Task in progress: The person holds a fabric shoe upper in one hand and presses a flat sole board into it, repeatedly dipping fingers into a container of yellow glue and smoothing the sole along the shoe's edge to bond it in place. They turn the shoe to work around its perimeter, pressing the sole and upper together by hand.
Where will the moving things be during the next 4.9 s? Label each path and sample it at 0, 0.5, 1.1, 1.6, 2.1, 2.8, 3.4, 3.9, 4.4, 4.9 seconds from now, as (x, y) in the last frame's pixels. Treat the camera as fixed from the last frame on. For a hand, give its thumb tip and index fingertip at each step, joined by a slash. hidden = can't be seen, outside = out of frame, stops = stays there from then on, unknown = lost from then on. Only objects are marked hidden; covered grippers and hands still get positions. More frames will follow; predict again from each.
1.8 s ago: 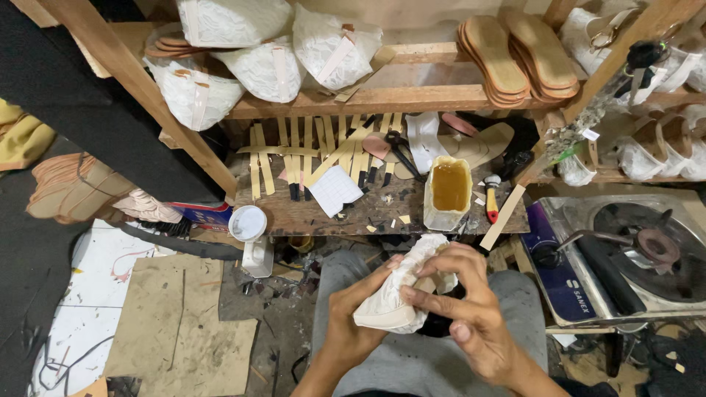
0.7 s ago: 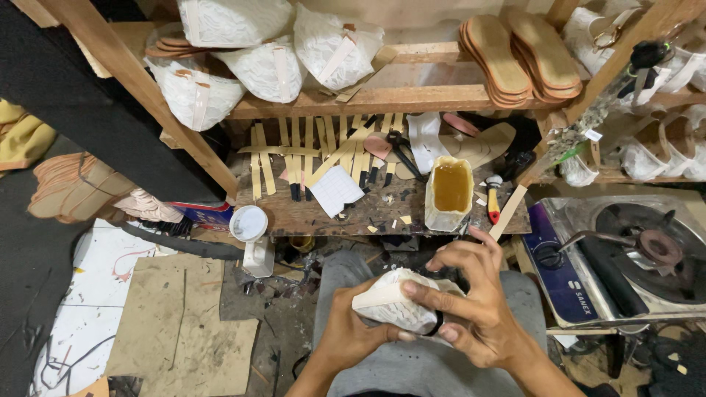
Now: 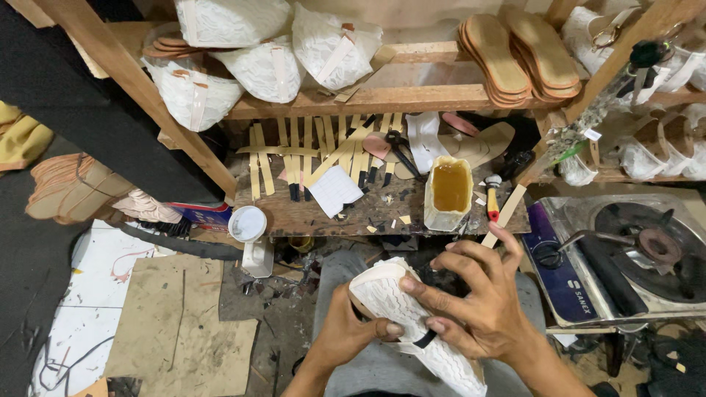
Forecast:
white lace shoe with tan sole board: (415, 326) (413, 327) (383, 317) (394, 320) (394, 323) stops
left hand: (400, 328)/(401, 289) (391, 325)/(392, 290) (344, 263)/(384, 256) (359, 268)/(378, 265) (358, 272)/(378, 265) (360, 274)/(384, 270) (361, 273)/(386, 272) (360, 271)/(388, 269) (366, 274)/(389, 274) (366, 276)/(388, 279)
right hand: (429, 320)/(407, 283) (440, 307)/(406, 284) (440, 208)/(447, 185) (443, 265)/(430, 230) (420, 298)/(406, 239) (401, 299)/(393, 250) (407, 307)/(395, 256) (409, 311)/(394, 267) (422, 294)/(398, 263) (423, 286)/(402, 259)

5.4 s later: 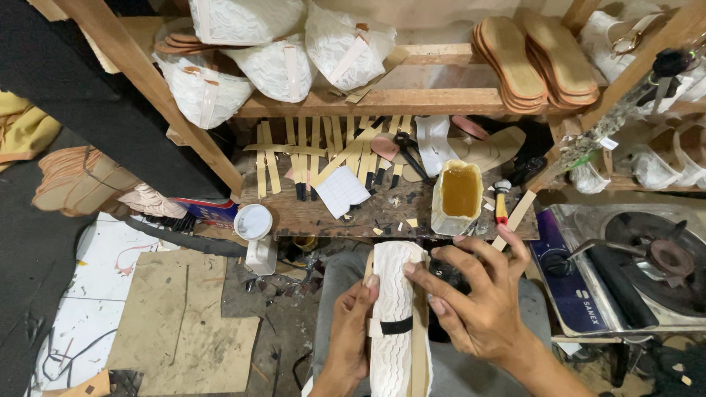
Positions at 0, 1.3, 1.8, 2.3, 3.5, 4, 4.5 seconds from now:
white lace shoe with tan sole board: (399, 333) (401, 336) (399, 336) (400, 341) (393, 318) stops
left hand: (372, 281)/(392, 282) (375, 285)/(395, 281) (373, 284)/(396, 282) (372, 287)/(403, 281) (359, 284)/(383, 272) (367, 283)/(380, 255) (367, 289)/(385, 257)
right hand: (434, 294)/(411, 267) (439, 294)/(421, 265) (445, 288)/(426, 263) (441, 305)/(422, 274) (477, 211)/(461, 185) (459, 277)/(437, 245) (433, 302)/(416, 260)

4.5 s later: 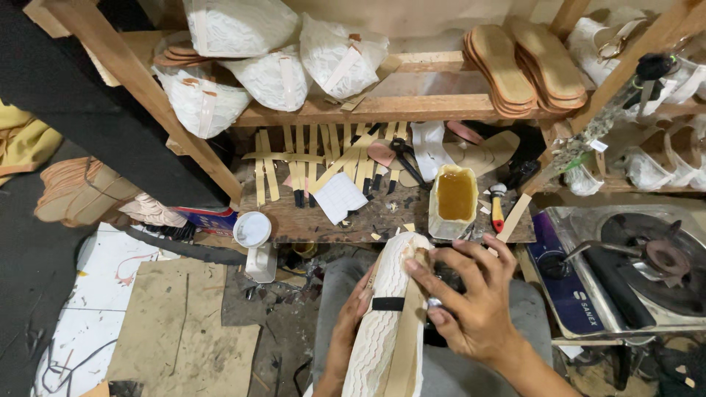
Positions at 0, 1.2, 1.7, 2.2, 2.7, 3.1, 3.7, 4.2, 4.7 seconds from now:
white lace shoe with tan sole board: (389, 325) (388, 324) (387, 321) (389, 322) (390, 327) (389, 327) (369, 314) (383, 310) (388, 311)
left hand: (366, 293)/(384, 261) (365, 291)/(378, 263) (365, 288)/(381, 259) (366, 289)/(381, 260) (366, 292)/(383, 267) (366, 293)/(384, 266) (342, 287)/(384, 281) (359, 283)/(385, 262) (362, 295)/(373, 264)
right hand: (430, 305)/(413, 263) (425, 319)/(407, 285) (421, 328)/(404, 301) (423, 334)/(403, 309) (425, 316)/(406, 289) (429, 295)/(414, 270) (477, 212)/(457, 182) (454, 261)/(438, 243) (429, 286)/(415, 248)

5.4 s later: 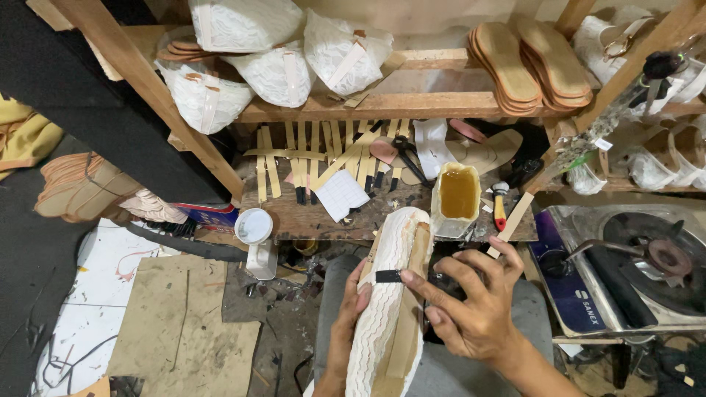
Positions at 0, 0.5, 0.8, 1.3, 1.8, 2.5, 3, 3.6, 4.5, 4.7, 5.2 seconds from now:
left hand: (362, 288)/(372, 260) (363, 283)/(374, 256) (366, 286)/(375, 256) (366, 283)/(374, 255) (366, 283)/(374, 254) (349, 280)/(389, 266) (367, 280)/(386, 253) (368, 283)/(378, 251) (366, 283)/(375, 250) (366, 282)/(373, 250) (355, 279)/(355, 246)
right hand: (427, 305)/(408, 270) (427, 308)/(411, 271) (427, 312)/(410, 279) (428, 320)/(410, 285) (425, 315)/(409, 285) (474, 214)/(456, 199) (428, 305)/(403, 262) (425, 321)/(406, 282) (421, 332)/(405, 295) (418, 337)/(401, 301) (478, 215)/(461, 188)

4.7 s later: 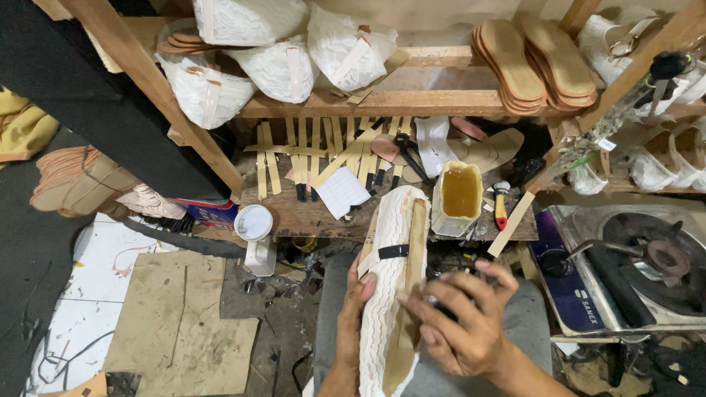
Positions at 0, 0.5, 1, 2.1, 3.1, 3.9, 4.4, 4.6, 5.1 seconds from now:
left hand: (368, 280)/(374, 248) (356, 277)/(356, 244) (367, 276)/(370, 235) (376, 279)/(377, 233) (378, 272)/(382, 233) (381, 280)/(380, 233) (379, 285)/(385, 239) (381, 284)/(388, 237) (377, 289)/(389, 245)
right hand: (420, 336)/(403, 299) (479, 214)/(462, 187) (453, 277)/(434, 256) (428, 330)/(402, 290) (417, 362)/(397, 325) (424, 329)/(405, 299) (434, 300)/(414, 277) (436, 303)/(414, 279) (446, 270)/(428, 251)

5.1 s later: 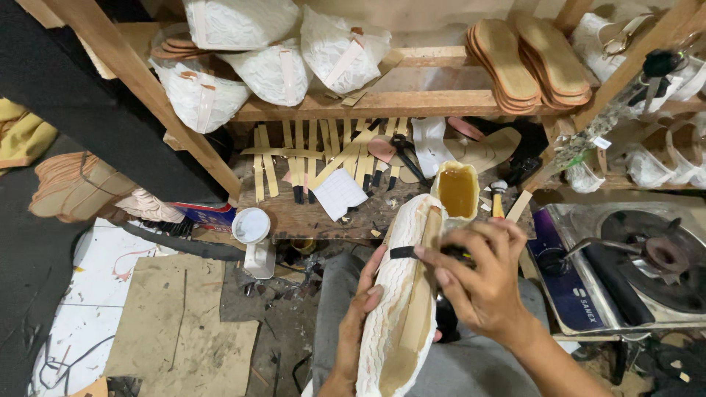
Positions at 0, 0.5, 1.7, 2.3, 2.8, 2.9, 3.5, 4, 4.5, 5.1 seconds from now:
white lace shoe with tan sole board: (399, 299) (390, 286) (398, 275) (401, 279) (401, 280) (402, 280) (401, 280) (402, 283) (410, 288) (418, 271)
left hand: (374, 291)/(386, 246) (359, 276)/(370, 245) (374, 263)/(382, 232) (379, 265)/(390, 235) (380, 264)/(391, 236) (379, 265)/(390, 236) (379, 268)/(387, 237) (379, 270)/(387, 237) (381, 275)/(402, 239) (432, 320)/(401, 249)
right hand: (442, 271)/(424, 252) (478, 215)/(456, 198) (420, 322)/(397, 285) (421, 331)/(398, 292) (416, 357)/(393, 323) (415, 356)/(394, 322) (421, 344)/(394, 315) (418, 343)/(394, 317) (512, 244)/(501, 202) (524, 233)/(487, 227)

